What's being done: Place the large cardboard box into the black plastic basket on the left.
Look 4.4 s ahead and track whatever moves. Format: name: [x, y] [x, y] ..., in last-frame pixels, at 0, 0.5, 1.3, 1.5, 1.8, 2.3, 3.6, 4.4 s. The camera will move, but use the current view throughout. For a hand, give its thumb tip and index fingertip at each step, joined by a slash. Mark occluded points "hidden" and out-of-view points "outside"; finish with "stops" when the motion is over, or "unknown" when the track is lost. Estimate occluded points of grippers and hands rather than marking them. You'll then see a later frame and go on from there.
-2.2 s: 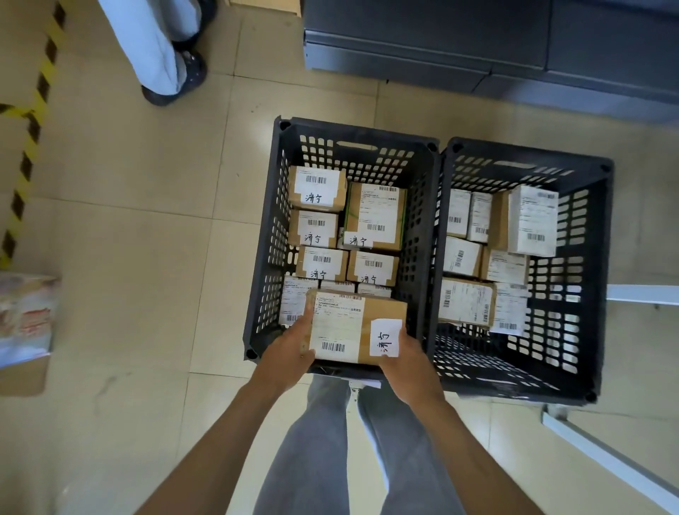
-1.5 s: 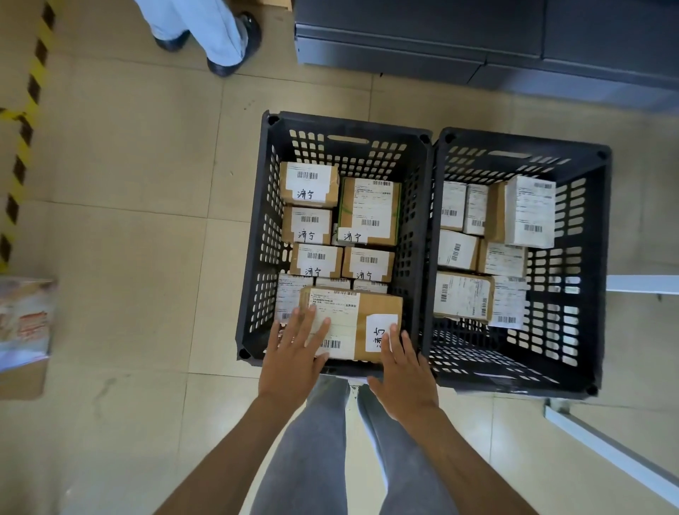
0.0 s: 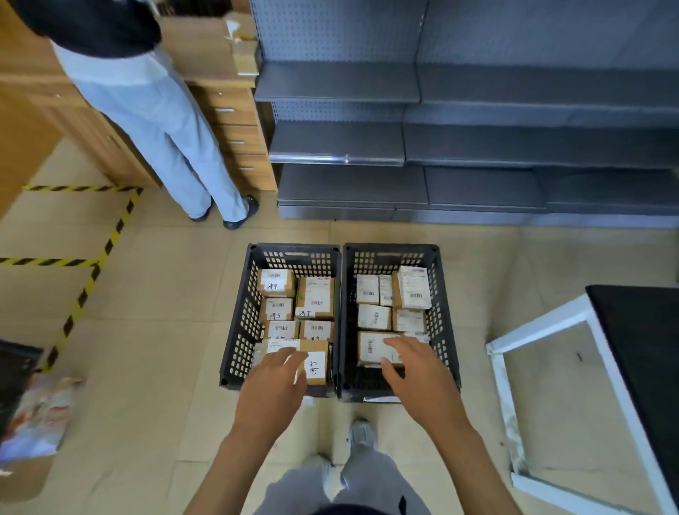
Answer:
left hand: [299, 377]/[303, 358] [350, 430]/[360, 414] outside outside outside outside outside outside
right hand: [385, 360]/[386, 341] [481, 489]/[490, 461] outside outside outside outside outside outside

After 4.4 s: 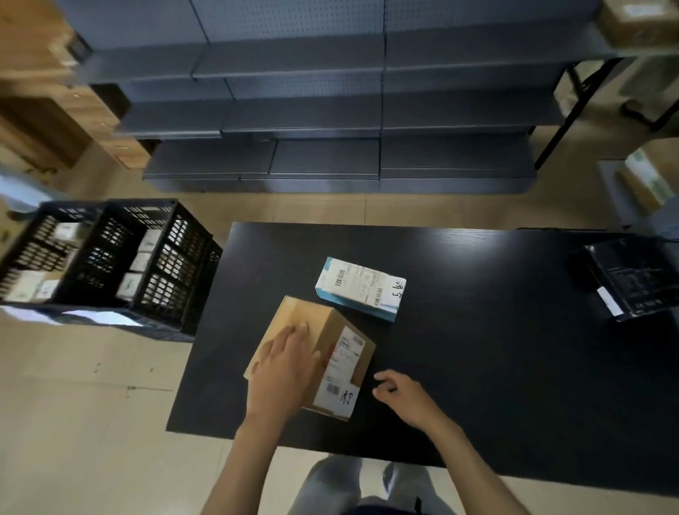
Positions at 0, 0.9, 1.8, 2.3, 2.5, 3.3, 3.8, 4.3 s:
large cardboard box with red print: [313, 357] [336, 342] [332, 326] [347, 309] [348, 311] [384, 314] [376, 331] [227, 378]
left hand: [320, 349]/[302, 322] [302, 373]/[272, 311] [291, 380]/[259, 308] [300, 370]/[265, 300] [302, 373]/[266, 304] [360, 383]/[316, 313] [363, 404]/[316, 344] [169, 474]/[122, 439]
right hand: [373, 391]/[374, 376] [359, 376]/[374, 344] [349, 386]/[374, 330] [356, 375]/[396, 317] [357, 382]/[398, 317] [428, 382]/[460, 318] [438, 390]/[460, 326] [252, 428]/[256, 360]

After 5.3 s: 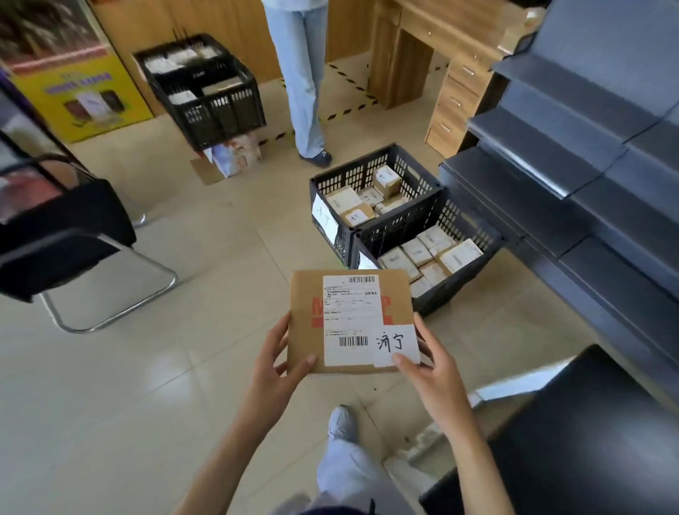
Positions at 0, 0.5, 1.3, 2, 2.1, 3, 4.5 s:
large cardboard box with red print: [351, 321] [319, 215] [360, 152] [386, 154] [384, 160] [377, 195] [381, 197]
left hand: [311, 357]/[289, 315] [286, 235]/[272, 206] [334, 147]/[333, 131] [366, 146]/[371, 138] [364, 152]/[369, 145] [355, 192]/[365, 180] [364, 190]/[377, 186]
right hand: [395, 359]/[414, 316] [352, 238]/[368, 212] [374, 177]/[392, 164] [391, 169]/[406, 167] [389, 175]/[403, 172] [373, 206]/[387, 212] [362, 195]/[376, 196]

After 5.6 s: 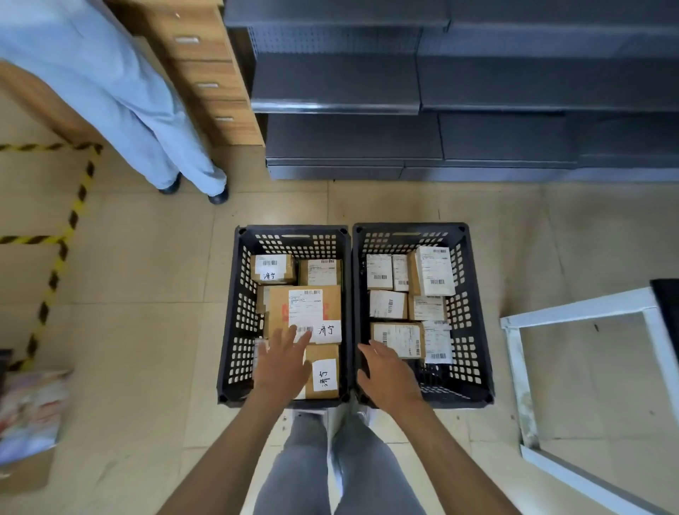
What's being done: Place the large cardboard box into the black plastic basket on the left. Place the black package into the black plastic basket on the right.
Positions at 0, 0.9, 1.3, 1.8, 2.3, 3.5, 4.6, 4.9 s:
left hand: [309, 359]/[308, 326] [386, 418]/[397, 388] outside outside outside outside outside outside
right hand: [360, 367]/[362, 340] [505, 488]/[522, 455] outside outside outside outside outside outside

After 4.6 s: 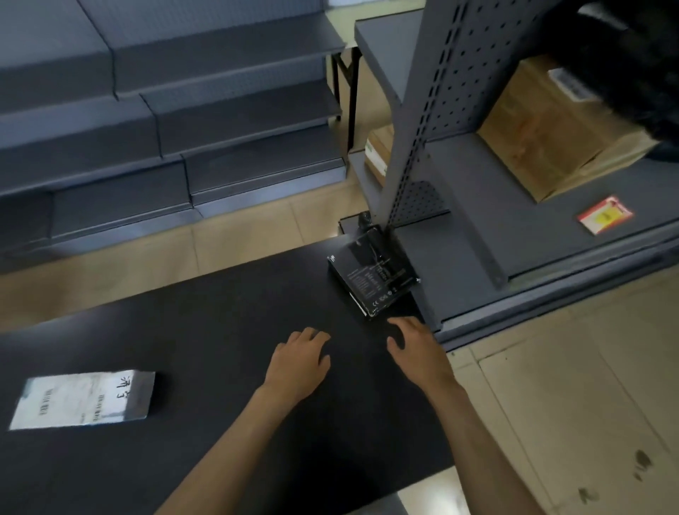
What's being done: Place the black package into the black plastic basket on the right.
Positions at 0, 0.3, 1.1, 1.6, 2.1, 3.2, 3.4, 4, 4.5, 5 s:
black package: [372, 271] [370, 272] [338, 296] [272, 376] [224, 435] [202, 457] [204, 459] [135, 482] [123, 491] [154, 467]
left hand: [328, 354]/[327, 332] [363, 325]/[348, 299] [348, 325]/[337, 317] [252, 422]/[249, 405] [179, 502]/[177, 474] outside/[172, 507] outside/[163, 514] outside outside outside
right hand: [389, 338]/[391, 319] [396, 306]/[398, 283] [369, 317]/[369, 300] [297, 420]/[303, 393] [250, 488]/[258, 457] outside/[218, 459] [207, 509]/[227, 463] outside/[167, 505] outside outside/[197, 489]

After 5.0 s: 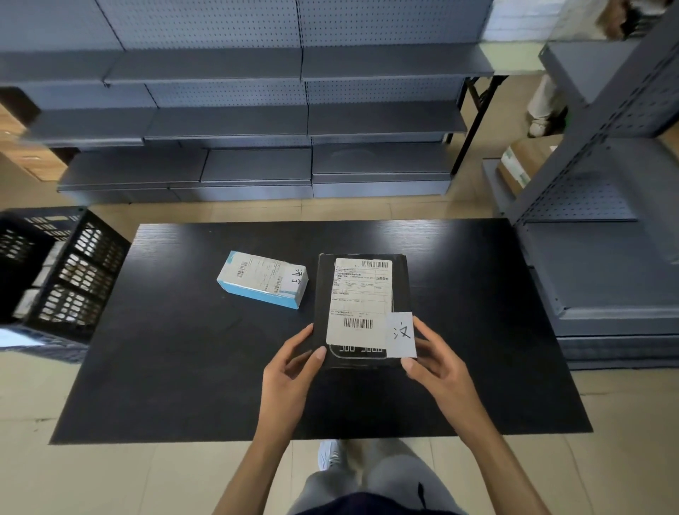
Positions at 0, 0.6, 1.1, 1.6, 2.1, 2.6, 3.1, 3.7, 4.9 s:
black package: [362, 309] [354, 281] [177, 366] outside outside outside outside outside [32, 247]
left hand: [322, 353]/[311, 326] [331, 339]/[313, 319] [162, 448]/[138, 433] outside outside outside outside outside [9, 261]/[9, 254]
right hand: [403, 362]/[413, 319] [407, 321]/[405, 281] [291, 351]/[283, 315] [75, 444]/[69, 403] outside outside outside outside [31, 270]/[53, 253]

